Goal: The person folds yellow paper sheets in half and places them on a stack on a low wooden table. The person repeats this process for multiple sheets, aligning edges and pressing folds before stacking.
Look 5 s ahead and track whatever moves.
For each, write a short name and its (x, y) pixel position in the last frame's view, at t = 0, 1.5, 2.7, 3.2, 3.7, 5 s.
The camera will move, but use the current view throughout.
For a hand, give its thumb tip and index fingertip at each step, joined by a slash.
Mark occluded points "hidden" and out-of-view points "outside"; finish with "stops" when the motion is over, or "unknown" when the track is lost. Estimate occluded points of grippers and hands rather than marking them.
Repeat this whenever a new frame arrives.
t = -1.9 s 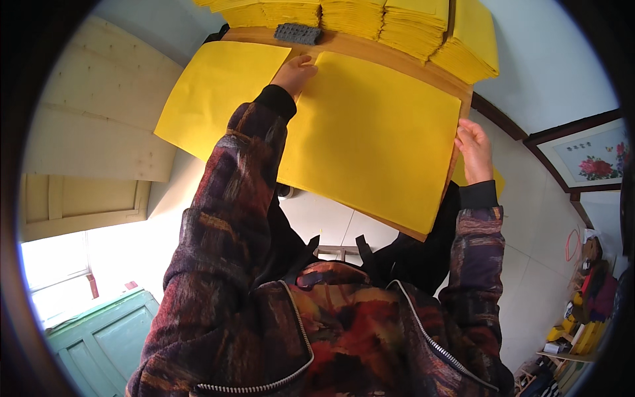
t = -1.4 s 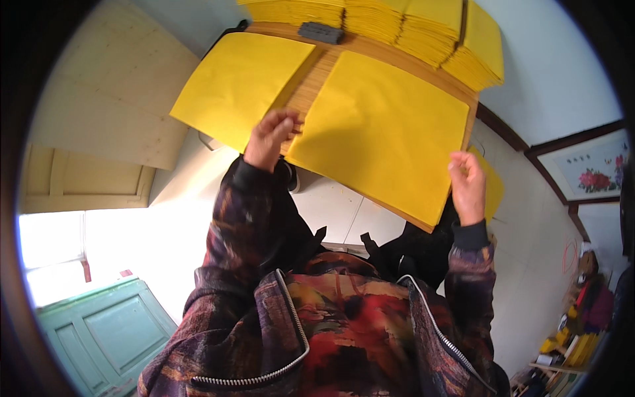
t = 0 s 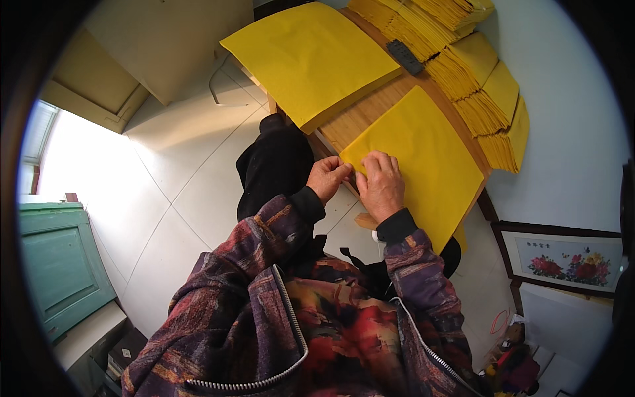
thin pile of yellow paper sheets: (422, 164) (419, 166) (407, 165) (414, 170) (430, 138) (430, 138)
left hand: (350, 165)/(352, 171) (335, 151)/(326, 157) (368, 98)/(362, 90) (380, 115)/(380, 104) (254, 104)/(248, 94) (277, 91)/(271, 79)
right hand: (359, 174)/(366, 163) (421, 209)/(431, 202) (461, 216)/(460, 209) (459, 220)/(461, 214) (376, 152)/(378, 142) (325, 124)/(317, 111)

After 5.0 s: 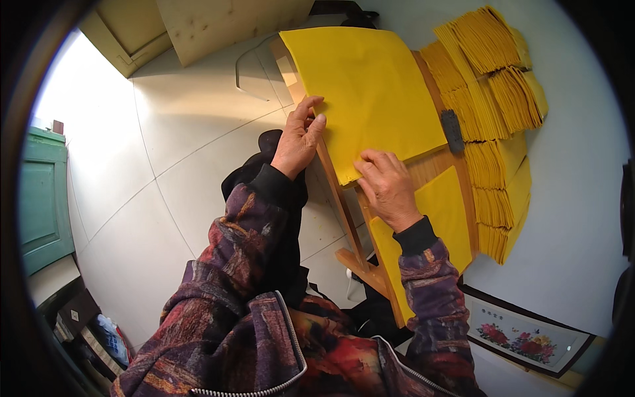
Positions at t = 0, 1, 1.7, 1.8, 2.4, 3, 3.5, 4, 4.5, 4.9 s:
yellow paper sheet: (365, 94) (363, 91) (364, 89) (364, 89) (363, 90) (362, 89) (361, 88) (363, 85) (366, 86) (378, 86)
left hand: (324, 119)/(321, 101) (330, 127)/(334, 115) (331, 127)/(332, 114) (332, 129)/(333, 116) (339, 146)/(339, 140) (339, 142)/(340, 141) (339, 142)/(339, 141) (340, 148)/(339, 141) (329, 145)/(331, 136) (319, 142)/(305, 105)
right hand: (362, 178)/(360, 163) (368, 166)/(371, 166) (373, 148)/(374, 140) (372, 147)/(374, 138) (372, 168)/(375, 156) (364, 175)/(365, 170) (366, 172)/(369, 167) (370, 153)/(376, 155) (370, 159)/(373, 146) (424, 168)/(429, 160)

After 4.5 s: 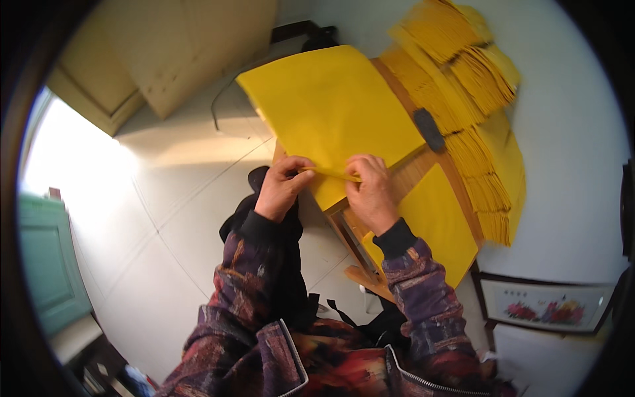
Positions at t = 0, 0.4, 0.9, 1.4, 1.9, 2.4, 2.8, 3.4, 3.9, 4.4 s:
yellow paper sheet: (332, 107) (357, 108) (446, 242) (449, 259) (449, 263) (450, 264) (451, 265) (447, 268) (441, 266) (439, 270)
left hand: (309, 175)/(309, 165) (294, 178)/(275, 144) (364, 205)/(358, 169) (365, 214)/(371, 200) (357, 212)/(364, 199) (359, 214)/(361, 200) (361, 215)/(364, 203) (357, 206)/(359, 189) (356, 213)/(358, 197) (365, 281)/(392, 270)
right hand: (350, 179)/(349, 166) (402, 176)/(405, 168) (437, 296)/(441, 293) (430, 301)/(434, 295) (428, 298)/(434, 296) (426, 302)/(431, 298) (427, 302)/(433, 299) (430, 314)/(437, 303) (422, 307)/(428, 303) (422, 308)/(423, 305)

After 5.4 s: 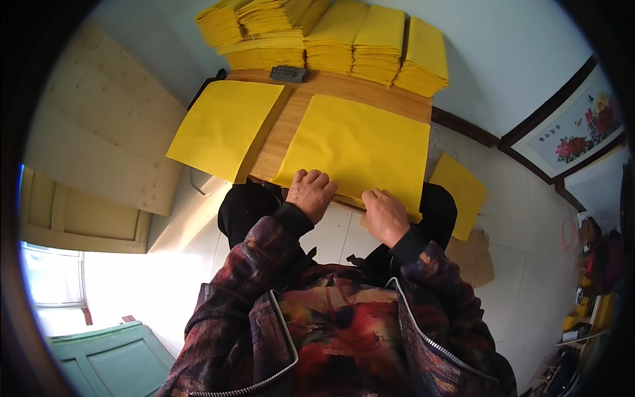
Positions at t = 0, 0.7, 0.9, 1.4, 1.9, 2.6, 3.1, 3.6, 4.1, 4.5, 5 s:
yellow paper sheet: (357, 151) (354, 153) (358, 152) (353, 151) (353, 140) (337, 123) stops
left hand: (330, 197)/(335, 187) (340, 211)/(341, 192) (343, 202)/(344, 182) (343, 199)/(338, 182) (330, 168)/(334, 163) (225, 184)/(213, 174) (227, 178)/(210, 156) (228, 175)/(220, 154) stops
right hand: (371, 208)/(369, 205) (356, 212)/(365, 198) (357, 211)/(363, 199) (361, 206)/(365, 194) (376, 183)/(378, 178) (278, 201)/(263, 181) (252, 173)/(242, 168) (252, 168)/(248, 165) (249, 165)/(249, 163) stops

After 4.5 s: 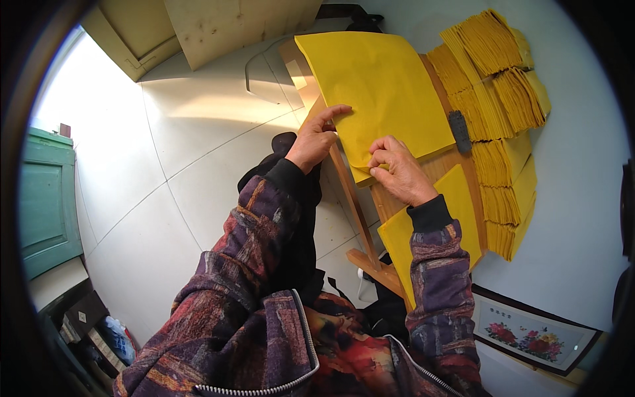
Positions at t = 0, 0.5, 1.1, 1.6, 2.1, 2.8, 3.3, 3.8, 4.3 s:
left hand: (335, 138)/(350, 112) (336, 139)/(350, 111) (353, 158)/(351, 139) (357, 162)/(353, 156) (358, 161)/(353, 156) (364, 160)/(361, 152) (363, 158)/(360, 150) (358, 159)/(355, 151) (352, 162)/(350, 155)
right hand: (374, 170)/(375, 169) (375, 166)/(380, 167) (380, 156)/(380, 159) (383, 157)/(379, 153) (455, 151)/(461, 141) (380, 159)/(388, 160) (383, 159)/(384, 161) (381, 156)/(386, 157) (456, 149)/(460, 149)

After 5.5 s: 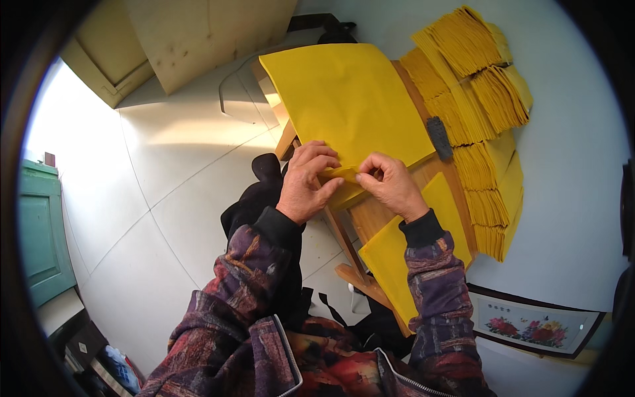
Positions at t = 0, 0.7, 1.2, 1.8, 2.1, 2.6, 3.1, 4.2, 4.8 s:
yellow paper sheet: (347, 102) (346, 102) (346, 102) (347, 101) (349, 103) (360, 100) (433, 194) (433, 252) (431, 254)
left hand: (337, 182)/(333, 169) (336, 179)/(330, 172) (338, 181)/(331, 170) (338, 182)/(332, 170) (334, 180)/(330, 170) (330, 177)/(329, 151) (348, 175)/(363, 175) (377, 235)/(386, 235) (372, 236)/(383, 238)
right hand: (359, 176)/(364, 177) (357, 171)/(362, 166) (351, 175)/(356, 173) (350, 172)/(355, 171) (352, 172)/(356, 161) (357, 172)/(359, 165) (443, 265)/(444, 256) (416, 307)/(422, 305) (419, 311)/(424, 307)

